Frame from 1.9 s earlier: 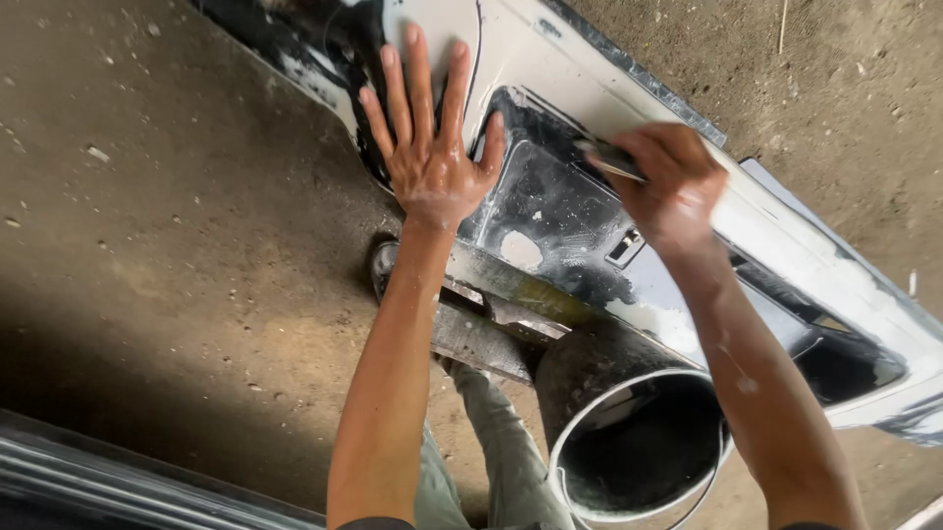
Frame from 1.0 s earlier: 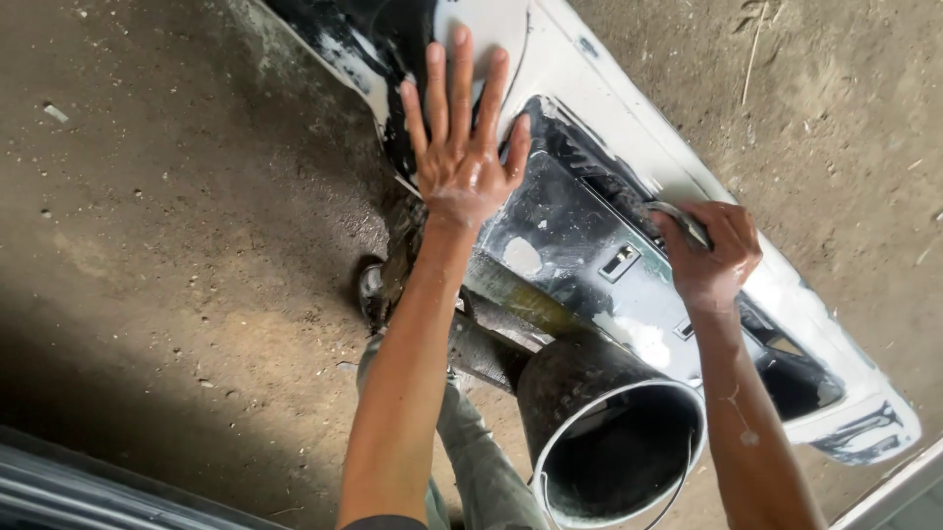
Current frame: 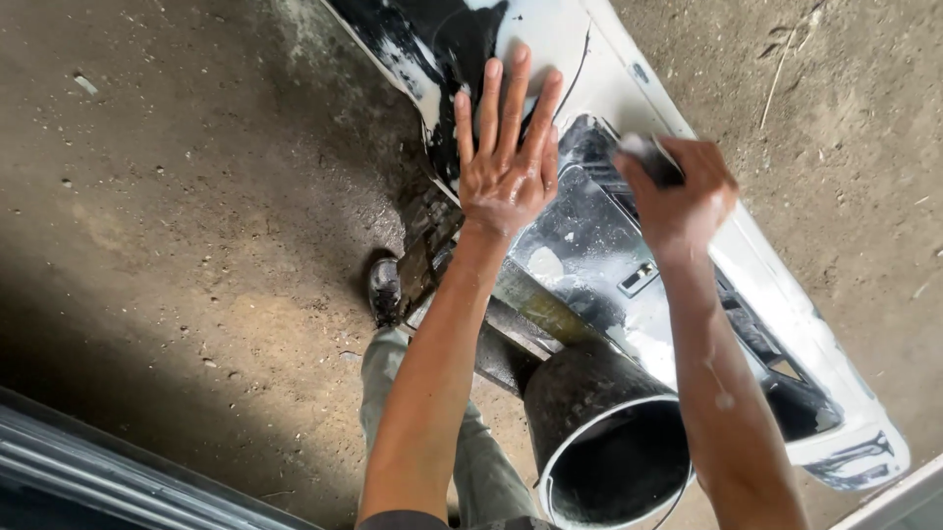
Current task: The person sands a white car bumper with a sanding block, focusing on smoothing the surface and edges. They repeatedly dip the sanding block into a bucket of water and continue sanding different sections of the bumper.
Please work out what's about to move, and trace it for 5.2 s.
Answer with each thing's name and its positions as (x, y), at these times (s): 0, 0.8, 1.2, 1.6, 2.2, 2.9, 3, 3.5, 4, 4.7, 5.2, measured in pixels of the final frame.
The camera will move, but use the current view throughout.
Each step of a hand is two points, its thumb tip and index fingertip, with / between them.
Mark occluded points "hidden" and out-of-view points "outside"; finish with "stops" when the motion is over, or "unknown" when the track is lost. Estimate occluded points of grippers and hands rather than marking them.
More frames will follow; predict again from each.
dark sanding block wrapped in sandpaper: (653, 159) (636, 95) (625, 100) (674, 167) (659, 137) (687, 157) (621, 105) (670, 133) (662, 160) (626, 442) (597, 412)
left hand: (547, 125)/(554, 74) (542, 120)/(551, 72) (541, 124)/(552, 73) (541, 131)/(551, 85) (553, 123)/(556, 77) (556, 119)/(559, 67) (544, 127)/(544, 78) (548, 122)/(554, 67) (555, 125)/(560, 70) (579, 171)/(591, 117) (561, 277)/(570, 238)
right hand: (618, 148)/(651, 136) (609, 116)/(648, 90) (601, 122)/(637, 90) (629, 173)/(669, 157) (620, 144)/(660, 130) (645, 170)/(688, 157) (600, 129)/(645, 107) (625, 156)/(666, 131) (634, 156)/(661, 146) (635, 441)/(628, 430) (614, 403)/(604, 401)

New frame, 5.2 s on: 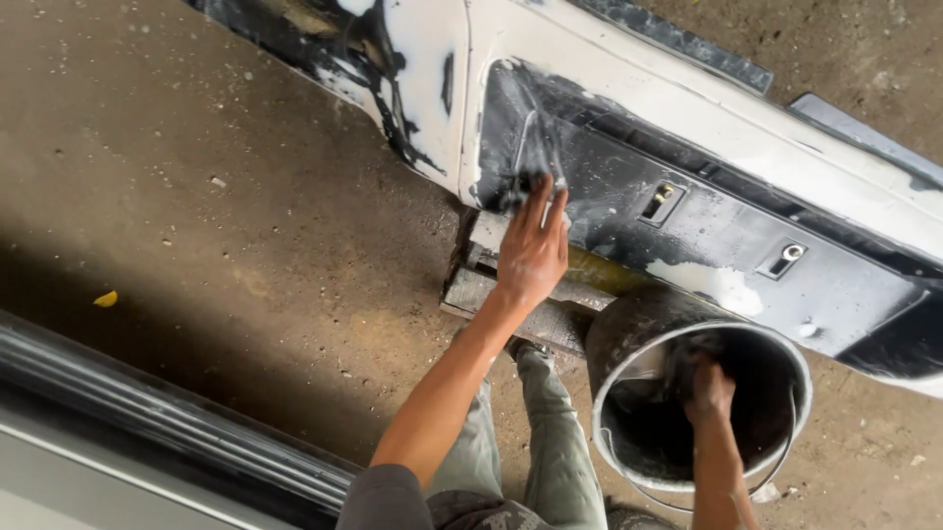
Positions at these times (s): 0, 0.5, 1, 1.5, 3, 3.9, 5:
dark sanding block wrapped in sandpaper: (690, 368) (735, 403) (581, 180) (504, 58) (471, 211) (413, 172) (417, 171)
left hand: (560, 226)/(555, 186) (514, 265)/(512, 250) (564, 190)/(591, 183) (515, 71)/(504, 29) (495, 251)/(448, 213) (450, 207)/(400, 178) (452, 211)/(397, 165)
right hand: (707, 355)/(696, 355) (753, 388)/(735, 376) (583, 186)/(585, 159) (769, 70)/(765, 121) (913, 17)/outside (922, 34)/(941, 29) (843, 39)/(876, 19)

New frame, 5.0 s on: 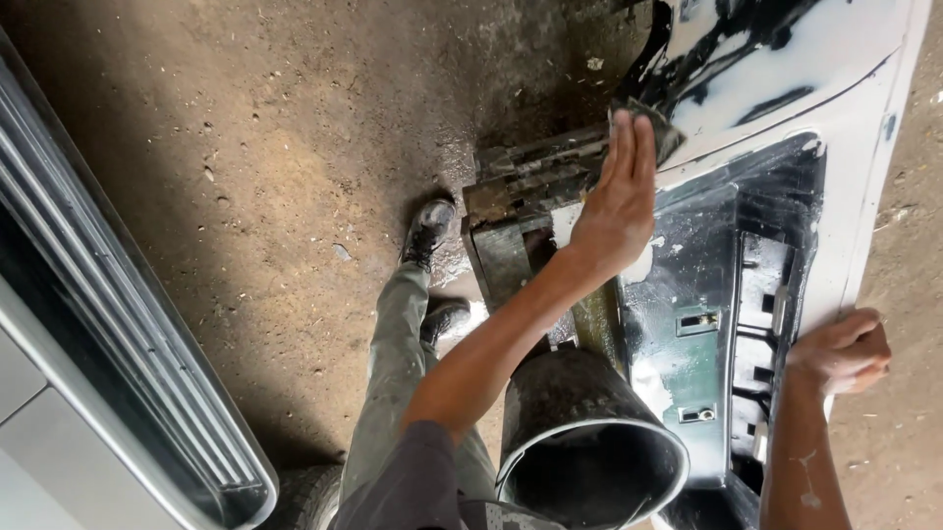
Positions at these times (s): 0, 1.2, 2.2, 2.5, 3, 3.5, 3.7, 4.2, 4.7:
dark sanding block wrapped in sandpaper: (645, 137) (673, 93) (691, 66) (637, 71) (662, 69) outside (652, 107) (740, 20) (662, 121)
left hand: (618, 195)/(643, 114) (626, 128)/(699, 34) (642, 110)/(700, 29) (639, 44)/(639, 25) (631, 102)/(690, 22) (648, 41)/outside (626, 123)/(697, 41) (699, 72)/outside (636, 130)/(719, 68)
right hand: (845, 326)/(868, 332) (836, 329)/(831, 338) (900, 166)/(847, 189) (901, 162)/(843, 198) (898, 167)/(849, 185) (898, 164)/(859, 179) (904, 152)/(845, 180) (906, 159)/(848, 192) (905, 158)/(851, 181)

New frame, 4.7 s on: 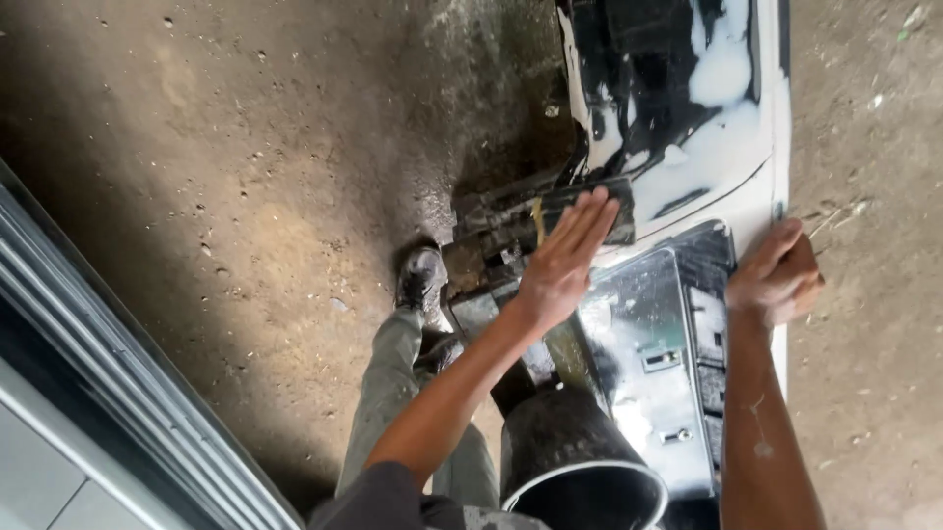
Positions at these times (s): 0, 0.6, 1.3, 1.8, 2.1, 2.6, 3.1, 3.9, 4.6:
dark sanding block wrapped in sandpaper: (586, 218) (566, 189) (582, 132) (584, 162) (577, 146) (583, 109) (578, 9) (592, 108) (610, 97)
left hand: (569, 220)/(623, 180) (544, 229)/(569, 169) (579, 155)/(586, 101) (563, 211)/(592, 143) (579, 171)/(565, 100) (576, 147)/(570, 58) (589, 99)/outside (605, 137)/(559, 93) (602, 133)/(567, 73)
right hand: (801, 216)/(767, 228) (791, 215)/(782, 234) (798, 217)/(768, 226) (802, 210)/(763, 230) (797, 217)/(759, 242) (804, 153)/(756, 183) (808, 167)/(761, 194) (810, 148)/(774, 168) (809, 147)/(765, 183)

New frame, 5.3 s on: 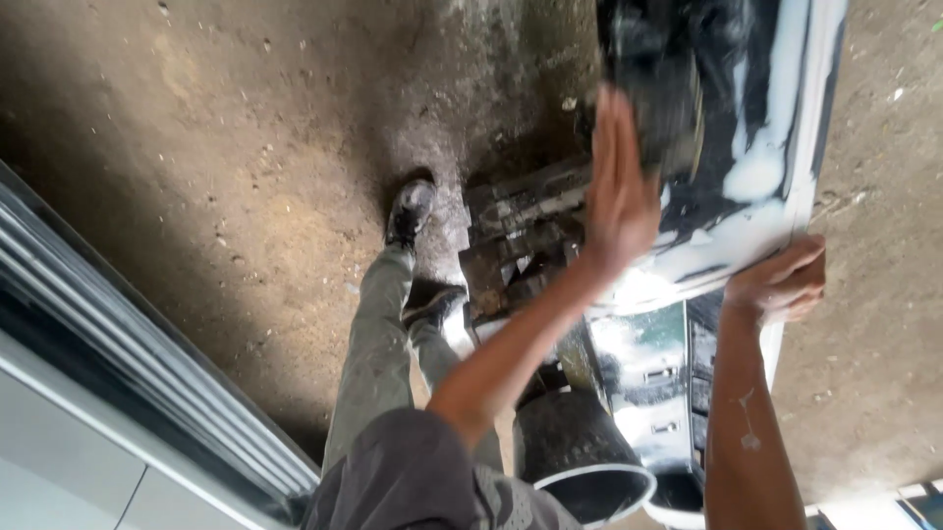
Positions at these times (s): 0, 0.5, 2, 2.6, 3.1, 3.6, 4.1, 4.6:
dark sanding block wrapped in sandpaper: (660, 121) (639, 220) (645, 192) (644, 91) (664, 224) (653, 81) (629, 63) (656, 226)
left hand: (642, 157)/(614, 106) (636, 232)/(611, 197) (641, 218)/(609, 177) (638, 136)/(611, 82) (641, 212)/(621, 168) (658, 120)/(641, 76) (644, 96)/(636, 63) (658, 223)/(617, 186)
right hand: (826, 239)/(782, 255) (826, 237)/(781, 241) (819, 237)/(781, 237) (823, 245)/(780, 254) (822, 237)/(780, 239) (826, 235)/(777, 246) (822, 242)/(779, 256) (824, 231)/(790, 235)

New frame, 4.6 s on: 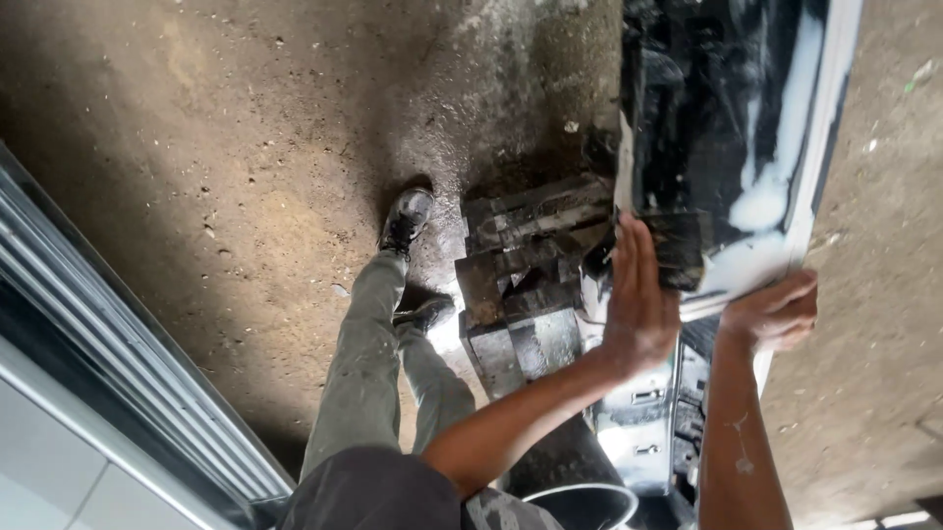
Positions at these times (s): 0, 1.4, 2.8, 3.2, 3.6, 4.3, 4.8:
dark sanding block wrapped in sandpaper: (665, 250) (603, 294) (653, 213) (665, 103) (654, 149) (782, 22) outside
left hand: (666, 247)/(629, 209) (611, 289)/(592, 250) (666, 233)/(630, 182) (673, 127)/(629, 77) (655, 158)/(629, 90) (724, 72)/outside outside
right hand: (815, 267)/(781, 269) (821, 257)/(802, 255) (814, 268)/(805, 269) (819, 272)/(781, 275) (819, 270)/(782, 269) (834, 261)/(795, 259) (824, 242)/(787, 244)

